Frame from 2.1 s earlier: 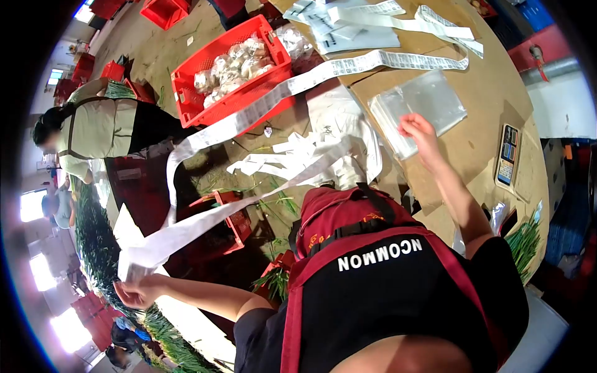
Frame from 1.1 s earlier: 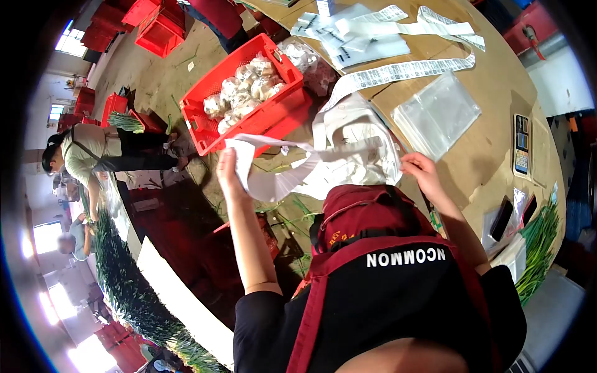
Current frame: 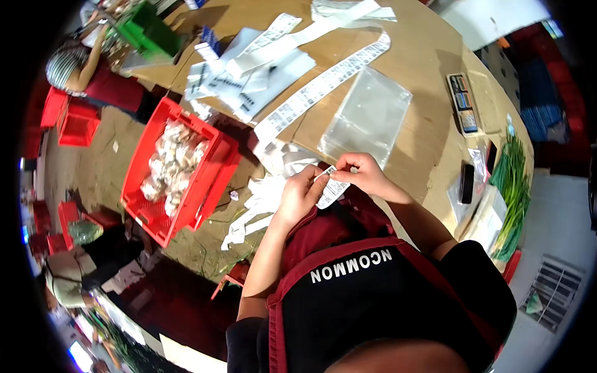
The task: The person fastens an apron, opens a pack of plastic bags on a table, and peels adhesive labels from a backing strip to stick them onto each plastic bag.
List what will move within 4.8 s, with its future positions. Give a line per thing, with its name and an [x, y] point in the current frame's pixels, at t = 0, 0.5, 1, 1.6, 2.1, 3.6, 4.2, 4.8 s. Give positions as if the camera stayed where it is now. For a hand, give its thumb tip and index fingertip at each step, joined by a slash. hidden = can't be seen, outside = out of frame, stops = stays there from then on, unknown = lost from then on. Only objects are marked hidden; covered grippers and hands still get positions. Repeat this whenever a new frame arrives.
long white label backing strip: [331, 188] [336, 167] [329, 174] [349, 164] [338, 164] [336, 158] [353, 155] [337, 156]
clear plastic bag: [367, 119] [367, 119] [367, 121] [374, 63] hidden hidden hidden hidden
small white printed label: [330, 172] [374, 123] [374, 129] hidden hidden hidden hidden hidden
small white printed label: hidden hidden hidden [347, 150] [373, 132] hidden hidden hidden
small white printed label: hidden hidden hidden hidden hidden hidden [356, 138] [367, 122]
left hand: [326, 178]/[324, 181] [335, 158]/[334, 157] [330, 163]/[329, 166] [349, 155]/[347, 150] [339, 157]/[334, 160] [336, 149]/[333, 151] [348, 155]/[350, 148] [337, 151]/[335, 150]
right hand: [335, 177]/[335, 173] [375, 129]/[385, 122] [381, 137]/[380, 136] [354, 152]/[358, 150] [375, 131]/[382, 130] [371, 142]/[376, 131] [372, 146]/[374, 140] [373, 138]/[378, 128]

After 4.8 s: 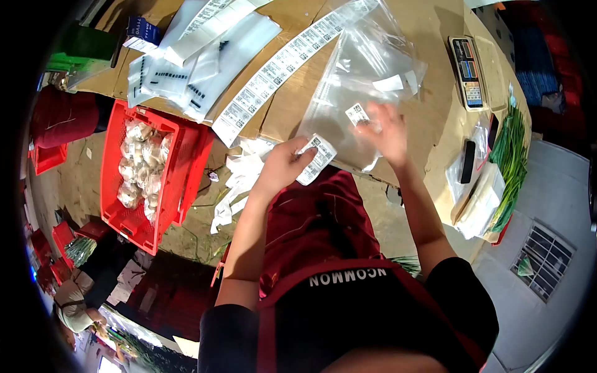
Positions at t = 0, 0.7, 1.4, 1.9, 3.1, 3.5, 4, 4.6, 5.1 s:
long white label backing strip: [316, 159] [333, 165] [322, 178] [338, 146] [315, 167] [310, 183] [333, 169] [325, 166] [342, 158]
clear plastic bag: hidden hidden hidden hidden [348, 111] [354, 97] [390, 62] hidden hidden
clear plastic bag: hidden hidden hidden hidden hidden hidden [349, 103] [351, 108] [391, 63]
small white printed label: hidden hidden hidden [347, 122] [354, 117] [370, 104] hidden hidden hidden
small white printed label: hidden hidden hidden hidden hidden hidden [335, 154] [363, 108] hidden
left hand: [316, 153]/[314, 149] [329, 161]/[326, 161] [323, 167]/[322, 168] [331, 144]/[324, 145] [313, 155]/[314, 152] [310, 165]/[307, 167] [333, 160]/[333, 155] [323, 156]/[319, 156] [337, 157]/[337, 150]
right hand: [363, 125]/[370, 111] [373, 91]/[372, 67] [452, 79]/[458, 79] [349, 127]/[355, 126] [413, 106]/[419, 97] [399, 110]/[399, 106] [340, 161]/[343, 160] [356, 132]/[361, 121] [367, 141]/[367, 134]

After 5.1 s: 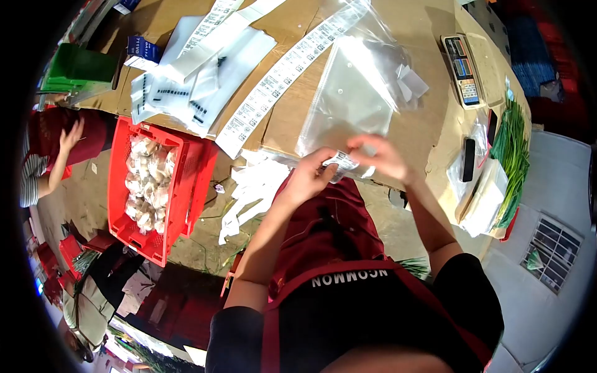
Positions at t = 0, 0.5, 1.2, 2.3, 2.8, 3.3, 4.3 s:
long white label backing strip: [341, 165] [305, 176] [307, 189] [314, 185] [318, 189] [327, 175] [314, 180]
clear plastic bag: hidden hidden [333, 143] [333, 143] [340, 132] [380, 105] hidden
clear plastic bag: hidden hidden hidden hidden hidden [343, 136] [355, 117]
small white printed label: [343, 159] [354, 116] hidden hidden hidden hidden hidden
left hand: [337, 165]/[336, 158] [301, 169]/[297, 163] [306, 189]/[301, 176] [313, 176]/[302, 178] [316, 178]/[310, 179] [326, 173]/[323, 163] [317, 170]/[315, 171]
right hand: [364, 148]/[364, 140] [359, 128]/[367, 111] [429, 115]/[427, 112] [351, 137]/[359, 120] [360, 136]/[360, 133] [408, 130]/[405, 118] [361, 140]/[365, 138]

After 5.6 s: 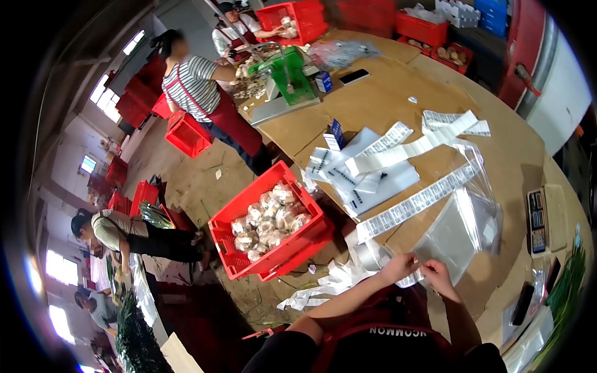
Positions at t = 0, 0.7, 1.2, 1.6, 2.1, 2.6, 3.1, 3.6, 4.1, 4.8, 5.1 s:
long white label backing strip: [409, 277] [414, 276] [426, 277] [413, 272] [411, 271] [425, 271] [421, 270] [412, 268] [413, 271] [411, 271] [402, 275]
clear plastic bag: [446, 244] [453, 246] [488, 221] hidden hidden hidden hidden hidden hidden hidden hidden
clear plastic bag: hidden hidden [455, 246] [455, 246] [482, 219] [488, 219] hidden hidden hidden hidden hidden
clear plastic bag: hidden hidden hidden hidden [465, 245] [465, 245] [456, 244] [488, 218] hidden hidden hidden
small white printed label: [418, 265] [457, 245] hidden hidden hidden hidden hidden hidden hidden hidden hidden
small white printed label: hidden hidden [430, 265] [457, 246] hidden hidden hidden hidden hidden hidden hidden
small white printed label: hidden hidden hidden hidden hidden [431, 258] [458, 246] hidden hidden hidden hidden
left hand: [418, 267]/[416, 262] [416, 266]/[414, 267] [428, 268]/[429, 265] [419, 264]/[413, 265] [416, 263]/[413, 265] [426, 266]/[424, 265] [421, 262]/[419, 263] [417, 262]/[418, 260] [421, 262]/[416, 262] [416, 262]/[414, 263] [413, 263]/[409, 266]
right hand: [422, 269]/[422, 269] [446, 261]/[450, 256] [436, 268]/[439, 265] [454, 251]/[461, 252] [491, 241]/[493, 235] [434, 265]/[437, 264] [448, 260]/[453, 260] [510, 235]/[515, 233] [447, 254]/[451, 254] [449, 260]/[451, 259] [455, 254]/[456, 252]

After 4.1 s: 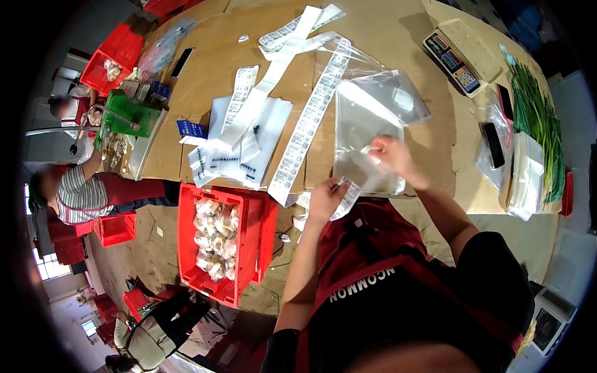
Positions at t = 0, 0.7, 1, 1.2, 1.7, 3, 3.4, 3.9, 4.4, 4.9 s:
long white label backing strip: [346, 199] [344, 202] [338, 211] [341, 208] [357, 192] [357, 196] [357, 194] [371, 190] [351, 184] [357, 186]
clear plastic bag: [368, 145] [368, 145] [367, 140] [368, 144] [392, 96] [391, 96] hidden hidden hidden hidden
clear plastic bag: hidden hidden hidden hidden [370, 146] [370, 146] [369, 145] [393, 97] hidden hidden
clear plastic bag: hidden hidden hidden hidden hidden hidden hidden [373, 140] [373, 140] [394, 97]
small white printed label: [370, 152] [377, 144] [377, 142] [375, 144] hidden hidden hidden hidden hidden hidden
small white printed label: hidden hidden hidden hidden hidden hidden hidden [364, 175] [375, 146] hidden
left hand: [347, 186]/[343, 189] [341, 190]/[341, 192] [340, 192]/[338, 197] [342, 191]/[340, 197] [354, 189]/[355, 186] [356, 185]/[353, 189] [350, 186]/[350, 189] [366, 182]/[367, 174] [348, 176]/[349, 177] [351, 179]/[353, 177]
right hand: [370, 157]/[375, 153] [377, 161]/[378, 158] [380, 150]/[379, 148] [380, 158]/[379, 155] [423, 110]/[426, 107] [379, 146]/[387, 138] [382, 162]/[385, 159] [371, 177]/[372, 174] [378, 158]/[378, 143] [422, 115]/[425, 112]

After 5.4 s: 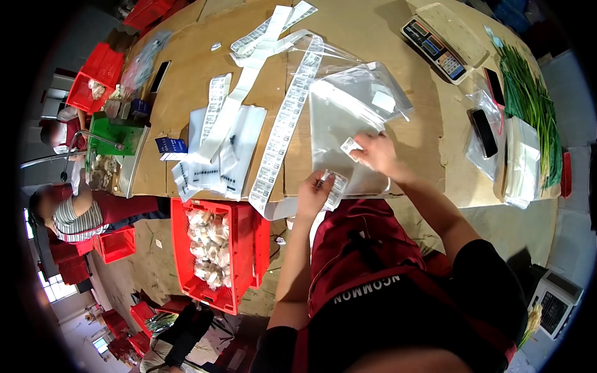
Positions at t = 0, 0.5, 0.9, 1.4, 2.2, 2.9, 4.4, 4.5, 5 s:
long white label backing strip: [334, 190] [329, 196] [346, 194] [340, 190] [328, 198] [340, 196] [324, 201] [329, 202] [333, 190]
clear plastic bag: [348, 145] [350, 120] [365, 93] hidden hidden hidden hidden hidden hidden
clear plastic bag: hidden hidden [346, 139] [346, 139] [365, 98] [366, 94] hidden hidden hidden
clear plastic bag: hidden hidden hidden hidden [344, 146] [344, 146] [349, 121] [363, 96] [363, 96]
left hand: [333, 177]/[331, 181] [326, 185]/[325, 188] [342, 187]/[341, 184] [337, 183]/[335, 184] [324, 187]/[324, 190] [336, 184]/[335, 186] [321, 191]/[320, 196] [325, 192]/[323, 196] [333, 185]/[329, 189]
right hand: [353, 156]/[358, 143] [374, 129]/[377, 130] [350, 176]/[352, 174] [345, 180]/[347, 177] [412, 99]/[412, 99] [346, 178]/[348, 172] [378, 128]/[381, 133] [397, 112]/[397, 119] [345, 167]/[347, 160]

